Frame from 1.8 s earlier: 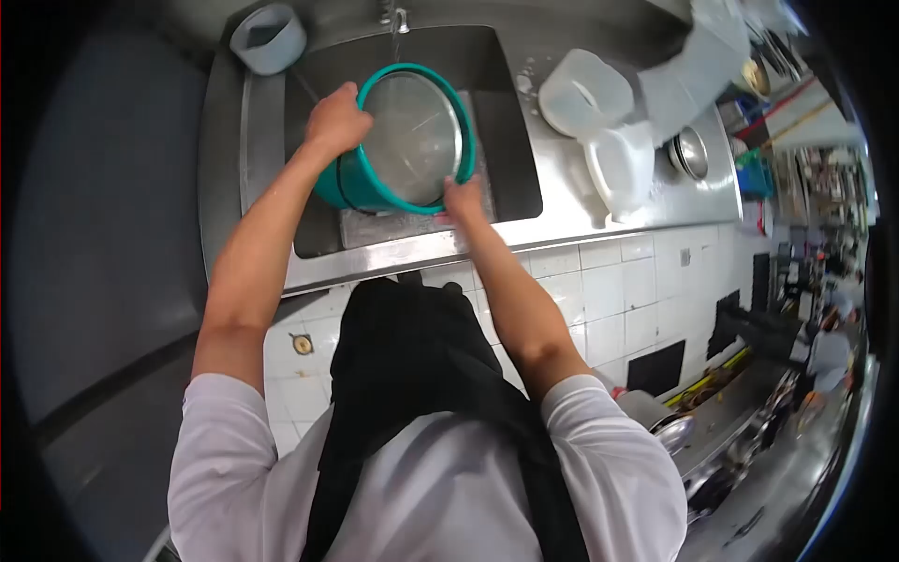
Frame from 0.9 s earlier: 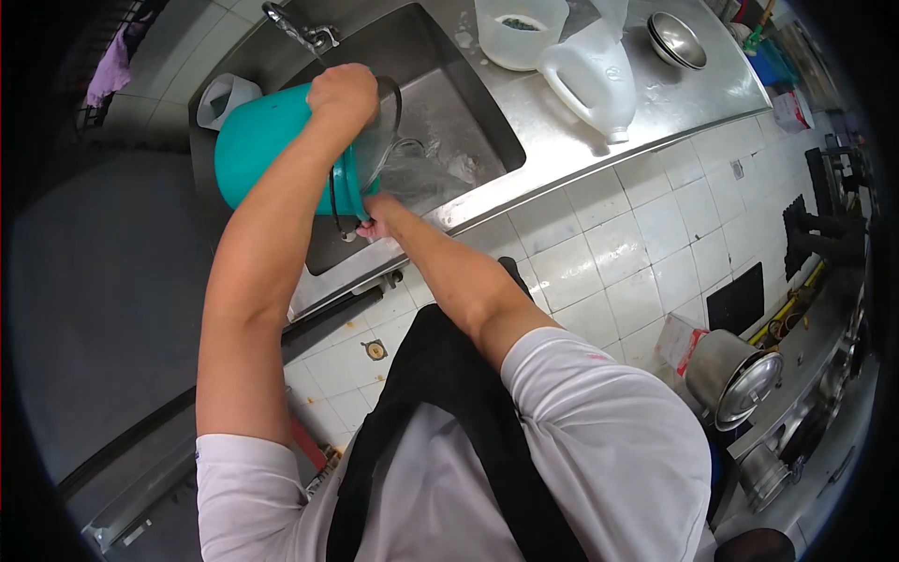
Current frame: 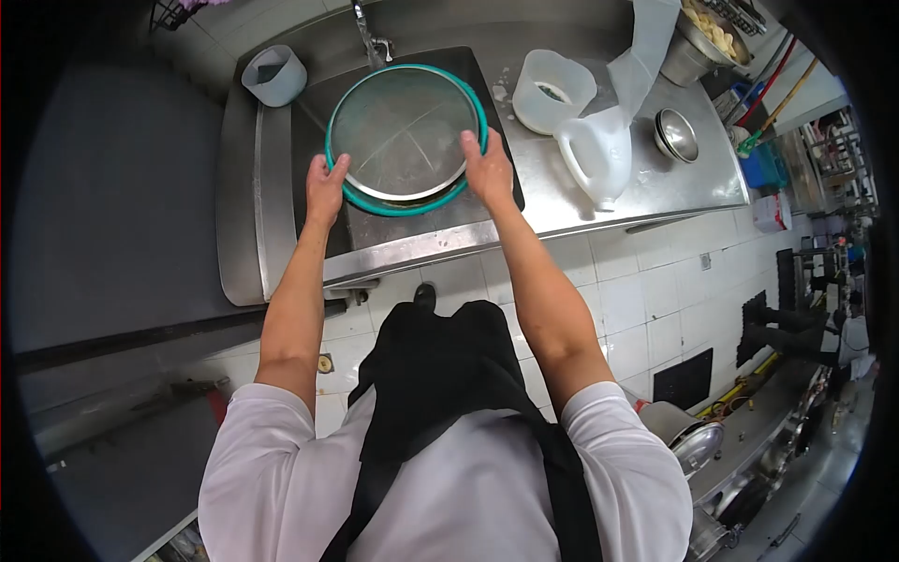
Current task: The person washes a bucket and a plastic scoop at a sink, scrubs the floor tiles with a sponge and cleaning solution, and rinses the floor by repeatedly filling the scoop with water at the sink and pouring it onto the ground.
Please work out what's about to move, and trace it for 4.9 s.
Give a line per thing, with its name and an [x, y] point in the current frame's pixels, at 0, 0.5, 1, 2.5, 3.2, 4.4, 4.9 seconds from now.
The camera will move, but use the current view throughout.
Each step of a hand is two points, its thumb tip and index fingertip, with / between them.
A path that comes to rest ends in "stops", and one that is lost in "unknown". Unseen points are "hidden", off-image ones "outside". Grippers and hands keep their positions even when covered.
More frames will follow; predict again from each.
teal plastic bucket: [406, 143] [430, 148] [427, 142] [424, 133] [443, 103] [503, 158] [598, 335]
round metal mesh strainer: [405, 133] [409, 126] [417, 115] [437, 129] [455, 111] [481, 159] [605, 342]
left hand: [348, 157]/[342, 167] [335, 125]/[341, 141] [357, 82]/[371, 94] [390, 50]/[389, 64] [414, 40]/[408, 36] [431, 29]/[421, 29] [473, 260]/[483, 220]
right hand: [470, 135]/[486, 131] [484, 151]/[493, 126] [479, 134]/[490, 116] [520, 144]/[516, 152] [549, 132]/[552, 136] [630, 159]/[625, 160] [644, 401]/[640, 397]

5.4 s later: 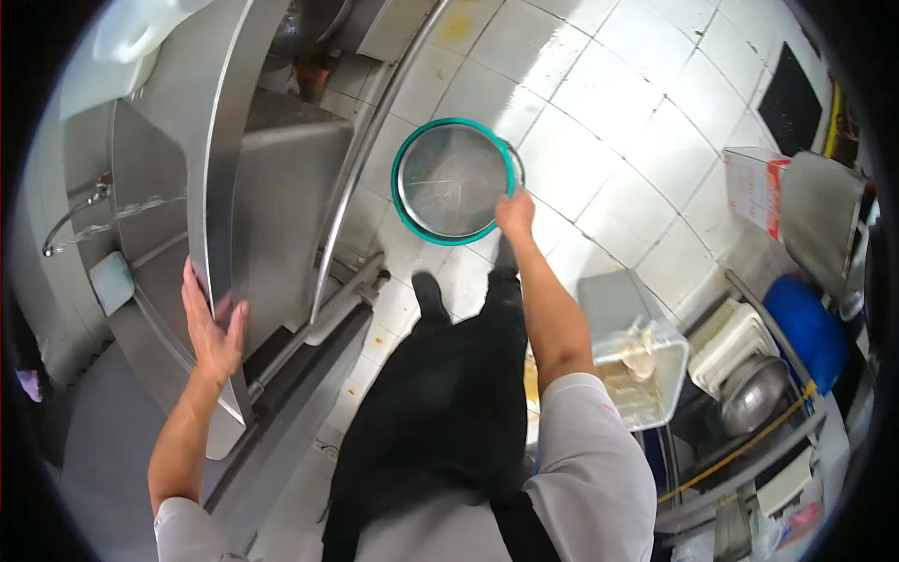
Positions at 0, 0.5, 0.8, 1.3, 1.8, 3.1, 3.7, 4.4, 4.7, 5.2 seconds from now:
teal plastic bucket: [452, 181] [365, 163] [366, 147] stops
round metal mesh strainer: [452, 181] [358, 155] hidden hidden hidden hidden hidden hidden hidden hidden
left hand: [240, 301]/[190, 258] [230, 322]/[194, 290] [239, 303]/[191, 259] [205, 330]/[169, 279] [189, 341]/[179, 321] [321, 429]/[316, 436] [636, 437]/[645, 434] [284, 454]/[280, 449] [146, 335]/[148, 328] [63, 122]/[77, 133]
right hand: [504, 196]/[509, 191] [379, 157]/[391, 141] [388, 172]/[397, 164] [256, 154]/[269, 119] [233, 178]/[232, 169] [184, 405]/[186, 401] [429, 485]/[435, 475] [149, 243]/[153, 237] [84, 256]/[88, 246] [115, 83]/[123, 46]

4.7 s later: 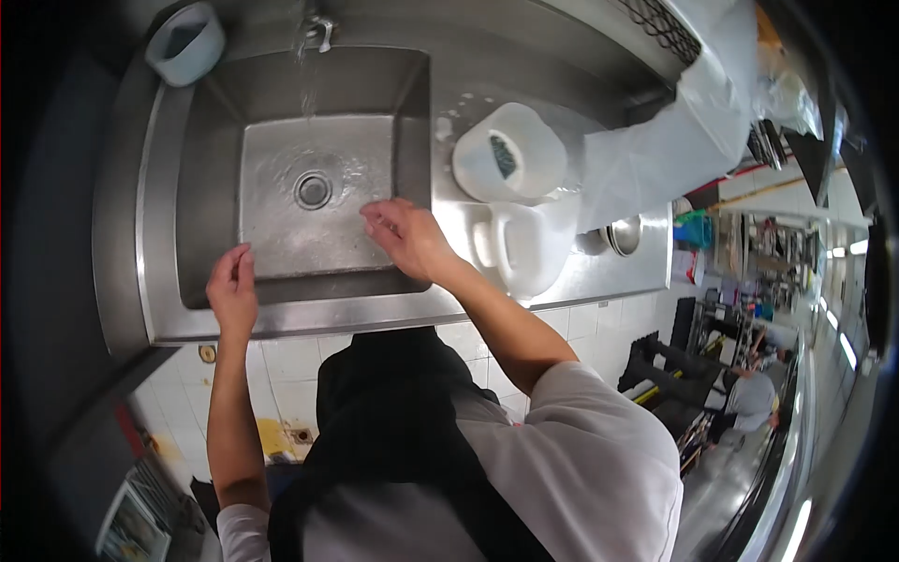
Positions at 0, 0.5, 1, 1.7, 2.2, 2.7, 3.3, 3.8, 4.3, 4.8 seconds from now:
translucent white plastic scoop: [508, 155] [511, 154] [498, 140] [461, 159] [274, 274] [215, 503] [267, 514] [271, 457] [286, 441] [298, 439]
white plastic detergent jug: [530, 247] [537, 240] [563, 222] [514, 253] hidden hidden hidden hidden hidden hidden
green scouring sponge: [503, 155] [503, 155] [503, 155] hidden hidden hidden hidden [283, 475] [259, 477] [274, 460]
left hand: [246, 256]/[245, 248] [492, 161]/[458, 134] [474, 132]/[467, 115] [390, 160]/[396, 170] [213, 356]/[216, 318] [243, 541]/[232, 514] [290, 535]/[286, 535] [293, 480]/[291, 478] [301, 462]/[301, 461] [311, 458]/[308, 458]
right hand: [374, 228]/[371, 213] [495, 249]/[513, 231] [545, 227]/[550, 221] [408, 216]/[389, 199] [254, 391]/[247, 389] [245, 503]/[240, 501] [282, 515]/[283, 512] [279, 465]/[285, 463] [259, 470]/[263, 470] [274, 461]/[276, 457]

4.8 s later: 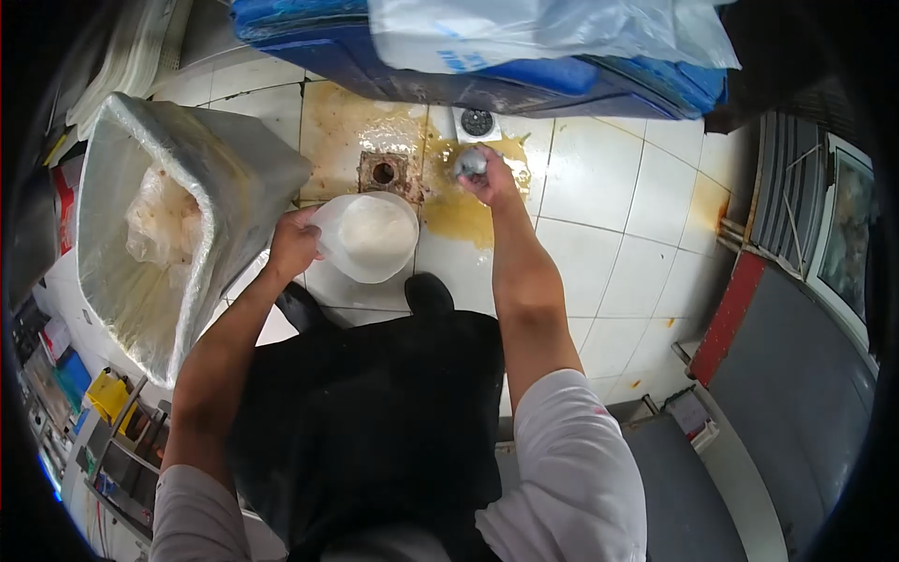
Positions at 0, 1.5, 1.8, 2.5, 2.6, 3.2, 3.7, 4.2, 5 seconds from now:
translucent white plastic scoop: [365, 236] [359, 134] [355, 140] stops
green scouring sponge: [471, 164] [484, 144] [471, 149] [443, 160] [425, 158] [482, 195] [520, 223] [438, 193] [378, 244]
left hand: [314, 232]/[332, 213] [309, 155]/[319, 136] [306, 163]/[315, 142] [306, 151]/[310, 135] [307, 150]/[310, 135] [306, 153]/[311, 138] [310, 156]/[315, 141] stops
right hand: [478, 149]/[471, 150] [497, 139]/[496, 125] [428, 135]/[427, 119] [443, 175]/[445, 157] [435, 167]/[435, 152] [416, 154]/[414, 140] [510, 229]/[526, 219] [445, 199]/[449, 180] [393, 250]/[393, 239]

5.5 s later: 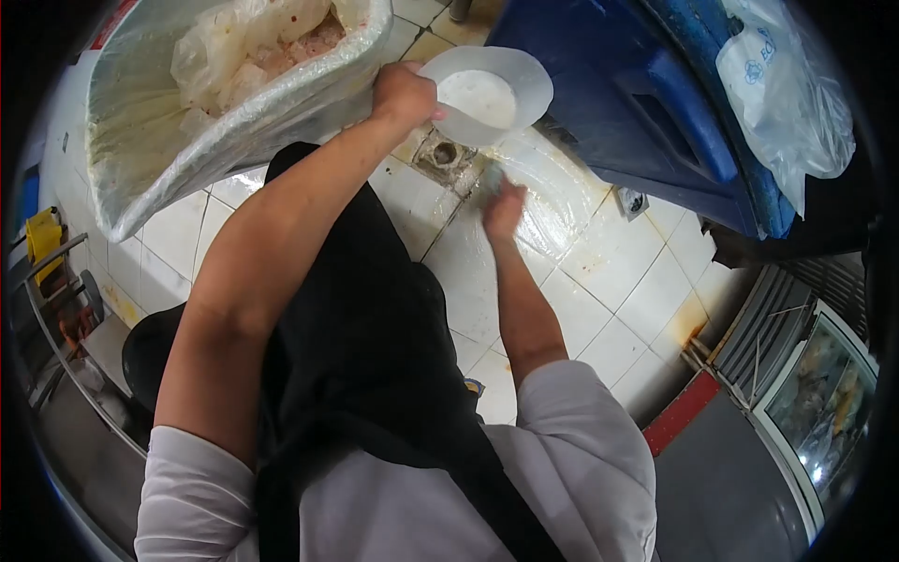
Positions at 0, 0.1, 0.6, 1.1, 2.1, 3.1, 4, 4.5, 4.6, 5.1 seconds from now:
translucent white plastic scoop: [482, 96] [482, 95] [478, 87] [460, 129] [400, 160] [339, 168] [322, 178] [315, 176] [316, 176] [348, 164]
green scouring sponge: [490, 180] [529, 201] [536, 178] [530, 136] [431, 109] [396, 123] [400, 192] [351, 132] [372, 131] [402, 204]
left hand: [427, 91]/[437, 78] [426, 89]/[435, 76] [423, 84]/[429, 73] [401, 118]/[416, 103] [329, 163]/[340, 141] [281, 171]/[287, 168] [267, 184]/[274, 163] [261, 183]/[270, 161] [262, 182]/[272, 159] [303, 166]/[307, 153]
right hand: [492, 197]/[500, 172] [512, 211]/[528, 192] [533, 195]/[549, 178] [524, 154]/[526, 137] [444, 110]/[436, 102] [410, 135]/[400, 133] [407, 195]/[403, 192] [360, 150]/[349, 142] [382, 145]/[374, 135] [409, 218]/[401, 206]

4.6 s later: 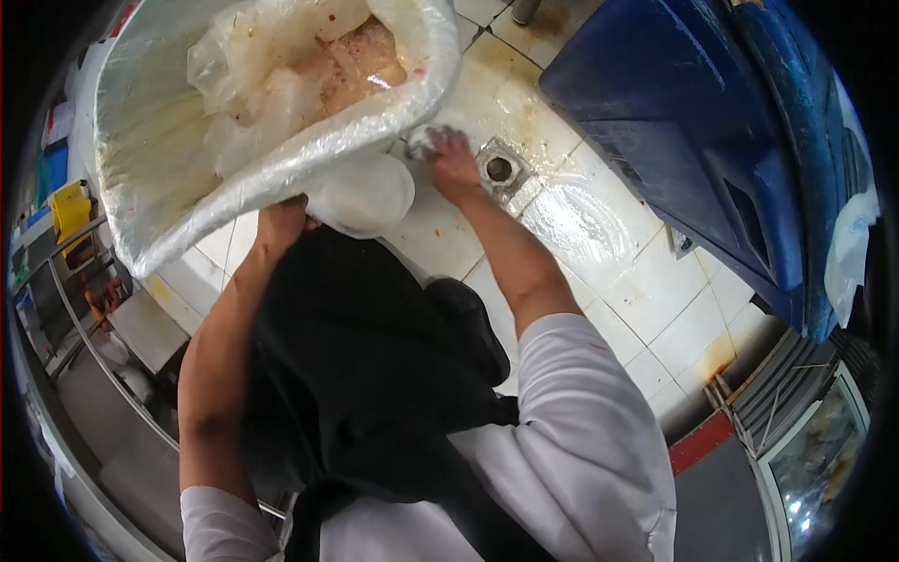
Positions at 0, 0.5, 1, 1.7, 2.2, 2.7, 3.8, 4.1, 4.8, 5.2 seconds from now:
translucent white plastic scoop: [360, 194] [396, 184] [438, 175] [440, 178] [423, 170] [439, 181] [429, 173] [432, 173] [426, 173] [422, 173]
green scouring sponge: [423, 142] [450, 222] [506, 243] [571, 221] [420, 173] [495, 196] [588, 168] [540, 109] [496, 124] [525, 167]
left hand: [300, 199]/[311, 171] [345, 185]/[351, 168] [385, 190]/[384, 164] [396, 168]/[398, 167] [390, 180]/[380, 183] [384, 169]/[388, 175] [378, 169]/[381, 172] [380, 167]/[382, 173] [368, 167]/[370, 174] [373, 168]/[375, 179]
right hand: [433, 159]/[425, 146] [456, 238]/[449, 224] [509, 250]/[506, 239] [570, 235]/[584, 226] [434, 182]/[432, 171] [505, 218]/[505, 194] [566, 171]/[596, 161] [537, 114]/[549, 103] [514, 136]/[497, 126] [540, 177]/[534, 157]

